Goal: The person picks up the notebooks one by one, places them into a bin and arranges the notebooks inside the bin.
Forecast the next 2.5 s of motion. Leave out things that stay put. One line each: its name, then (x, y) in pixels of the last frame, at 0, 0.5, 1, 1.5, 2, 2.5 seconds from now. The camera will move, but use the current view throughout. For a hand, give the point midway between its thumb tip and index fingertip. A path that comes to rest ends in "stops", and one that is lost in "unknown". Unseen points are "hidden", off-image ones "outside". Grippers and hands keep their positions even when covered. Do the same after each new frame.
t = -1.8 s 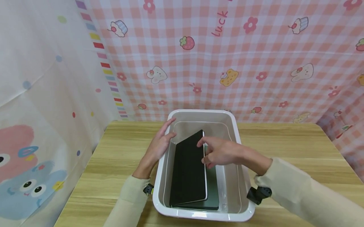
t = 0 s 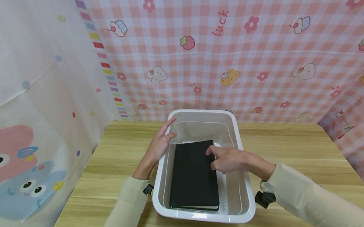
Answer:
right hand: (207, 160) (206, 157) (206, 156) (208, 155) (220, 155) (242, 149)

